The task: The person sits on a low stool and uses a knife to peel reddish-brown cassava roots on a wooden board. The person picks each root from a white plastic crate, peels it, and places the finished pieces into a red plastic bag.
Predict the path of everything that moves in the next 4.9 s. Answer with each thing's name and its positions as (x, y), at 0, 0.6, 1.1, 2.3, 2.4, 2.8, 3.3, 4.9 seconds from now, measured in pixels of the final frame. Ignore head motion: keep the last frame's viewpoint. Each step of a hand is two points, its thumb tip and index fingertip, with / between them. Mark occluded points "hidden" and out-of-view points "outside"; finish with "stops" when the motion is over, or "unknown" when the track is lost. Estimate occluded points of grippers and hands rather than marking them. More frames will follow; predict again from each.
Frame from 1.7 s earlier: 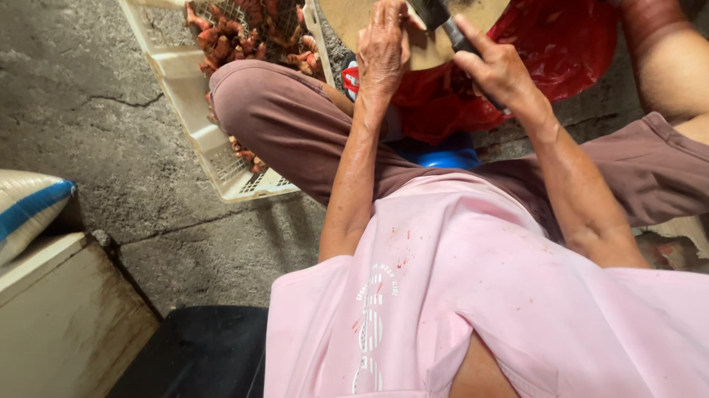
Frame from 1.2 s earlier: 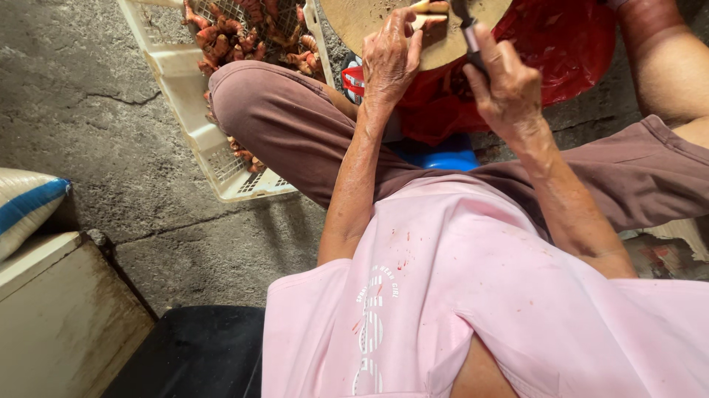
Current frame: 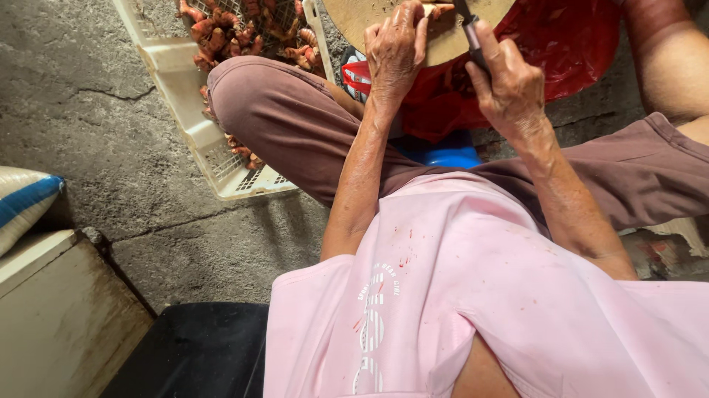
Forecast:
black-handled cleaver knife: (469, 22) (450, 28) (446, 25) (476, 18) (474, 20) (454, 30) (433, 30) (476, 27)
reddish-brown knobby root: (434, 10) (429, 8) (425, 4) (430, 6) (435, 7) (397, 9) (394, 4) (420, 2)
left hand: (423, 20)/(418, 11) (421, 21)/(416, 3) (419, 19)/(414, 0) outside outside (383, 3)/outside outside outside
right hand: (466, 65)/(479, 27) (456, 63)/(465, 22) (453, 65)/(457, 25) (474, 59)/(493, 17) (473, 62)/(491, 20) (458, 73)/(469, 28) (447, 74)/(446, 33) (478, 68)/(492, 26)

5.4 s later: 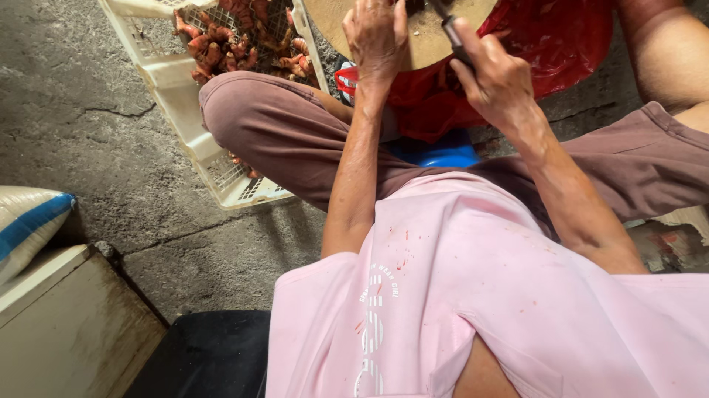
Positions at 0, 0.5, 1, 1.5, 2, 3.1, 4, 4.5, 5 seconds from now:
black-handled cleaver knife: (446, 20) (436, 40) outside outside outside (480, 12) (487, 30) (461, 39) (480, 43)
reddish-brown knobby root: (412, 6) outside hidden hidden hidden hidden hidden hidden hidden
reddish-brown knobby root: hidden hidden hidden hidden hidden outside (392, 19) (385, 23) (392, 25)
left hand: outside outside (188, 93)/(187, 91) (255, 134)/(255, 131) (306, 116)/(283, 121) (407, 17)/outside (383, 20)/(396, 41) (381, 47)/(376, 30) (381, 28)/(379, 25)
right hand: (453, 61)/(463, 19) (469, 94)/(472, 52) (596, 20)/outside (514, 42)/(518, 2) (537, 49)/(537, 5) (485, 52)/(502, 10) (483, 69)/(504, 26) (465, 80)/(479, 39) (479, 84)/(498, 44)

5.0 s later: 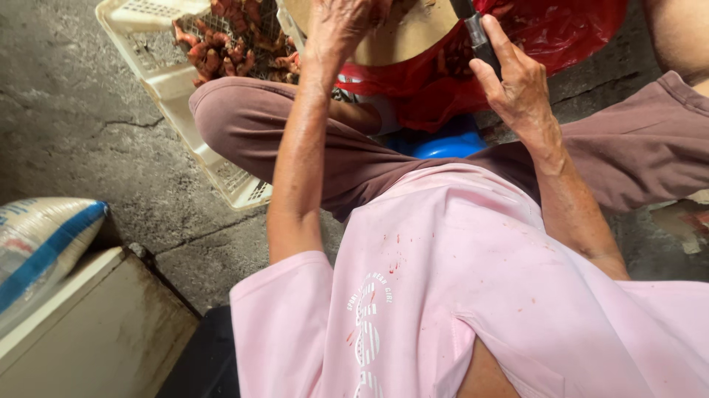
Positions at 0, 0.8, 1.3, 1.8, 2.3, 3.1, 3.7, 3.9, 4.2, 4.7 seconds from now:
black-handled cleaver knife: (471, 20) (440, 29) (443, 21) (430, 11) (479, 2) outside outside outside outside outside
reddish-brown knobby root: (382, 9) (394, 16) (396, 14) (392, 6) outside outside outside outside outside outside
left hand: (371, 13)/(369, 11) (385, 48)/(371, 23) (385, 50)/(368, 18) (387, 42)/(374, 19) outside (401, 8)/(382, 1) (402, 5)/(382, 3) (401, 4)/(383, 2) (403, 3)/outside outside
right hand: (474, 64)/(490, 19) (450, 72)/(455, 28) (452, 69)/(455, 26) (439, 49)/(445, 5) (485, 51)/outside (463, 41)/outside (449, 36)/outside (462, 27)/outside (445, 36)/outside (457, 29)/outside

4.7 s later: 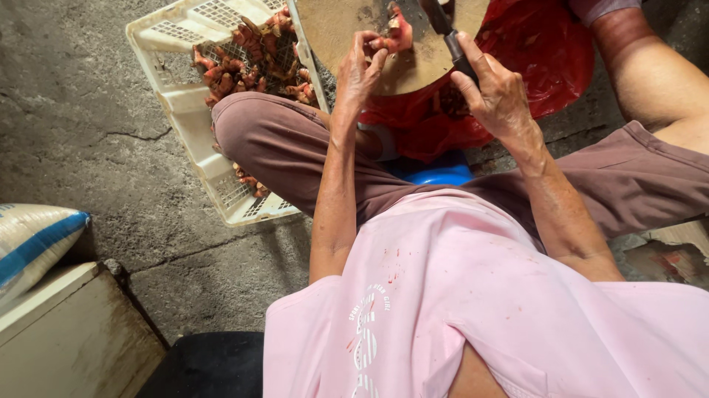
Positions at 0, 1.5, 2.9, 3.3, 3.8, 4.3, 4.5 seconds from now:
black-handled cleaver knife: (445, 29) (434, 19) (438, 24) (449, 19) (444, 13) (418, 27) (405, 32)
reddish-brown knobby root: (395, 34) (405, 25) (412, 14) (412, 13) (408, 19) (404, 26) (401, 31)
left hand: (388, 45)/(378, 31) (396, 38)/(382, 30) (402, 29)/(388, 24) (404, 26)/(389, 25) (395, 32)/(389, 21) (389, 33)/(385, 21) (391, 40)/(384, 26)
right hand: (455, 76)/(465, 34) (452, 70)/(458, 30) (450, 73)/(453, 34) (455, 68)/(464, 29) (455, 66)/(462, 25) (444, 83)/(445, 44) (435, 84)/(432, 46)

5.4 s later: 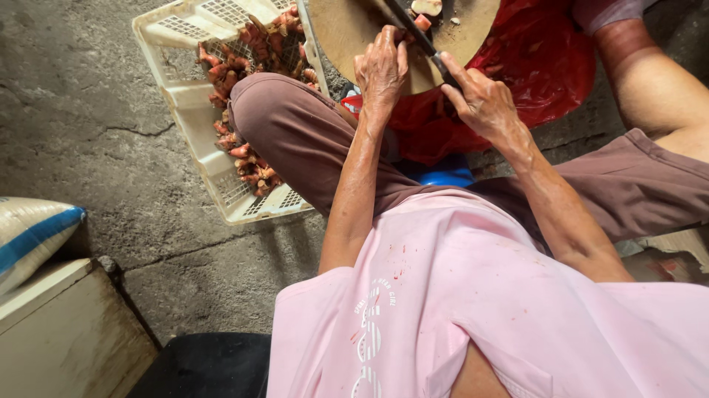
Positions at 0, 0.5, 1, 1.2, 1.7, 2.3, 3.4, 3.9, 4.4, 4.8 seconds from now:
black-handled cleaver knife: (422, 41) (470, 29) (678, 95) (656, 88) (638, 88) (683, 60) hidden hidden hidden (489, 18)
reddish-brown branched root: hidden hidden hidden hidden hidden hidden hidden (257, 162) (263, 161) (267, 95)
left hand: (402, 39)/(393, 22) (361, 25)/(361, 25) (475, 97)/(475, 93) (481, 82)/(478, 76) (479, 89)/(480, 97) (553, 1)/outside unknown
right hand: (444, 89)/(445, 51) (501, 87)/(500, 70) (669, 99)/(681, 81) (640, 103)/(670, 71) (625, 94)/(643, 69) (657, 85)/(683, 55) (550, 60)/(552, 37) (568, 63)/(565, 82) (542, 56)/(539, 63) (502, 56)/(513, 16)

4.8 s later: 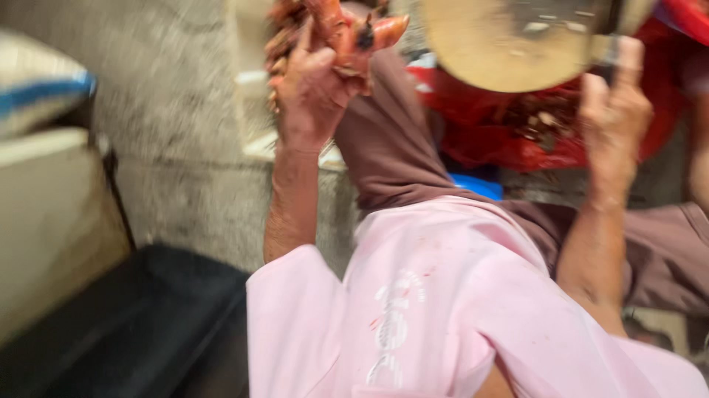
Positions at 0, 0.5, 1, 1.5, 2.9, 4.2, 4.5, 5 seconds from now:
black-handled cleaver knife: (605, 39) (586, 76) (585, 71) (584, 61) (553, 44) (561, 62) (559, 50) (549, 51)
reddish-brown branched root: (352, 35) (520, 23) (525, 37) (527, 34) (518, 27) (516, 24) (513, 20) (500, 17)
left hand: (321, 52)/(340, 22) (502, 37)/(515, 11) (502, 50)/(510, 22) (506, 39)/(507, 33) (497, 40)/(498, 34) (509, 44)/(505, 38) (509, 38)/(504, 36) (498, 35)/(495, 30)
right hand: (597, 85)/(633, 46) (567, 106)/(606, 73) (560, 111)/(602, 79) (561, 98)/(598, 63) (540, 90)/(569, 50) (539, 107)/(571, 69) (543, 102)/(575, 65) (536, 101)/(565, 64)

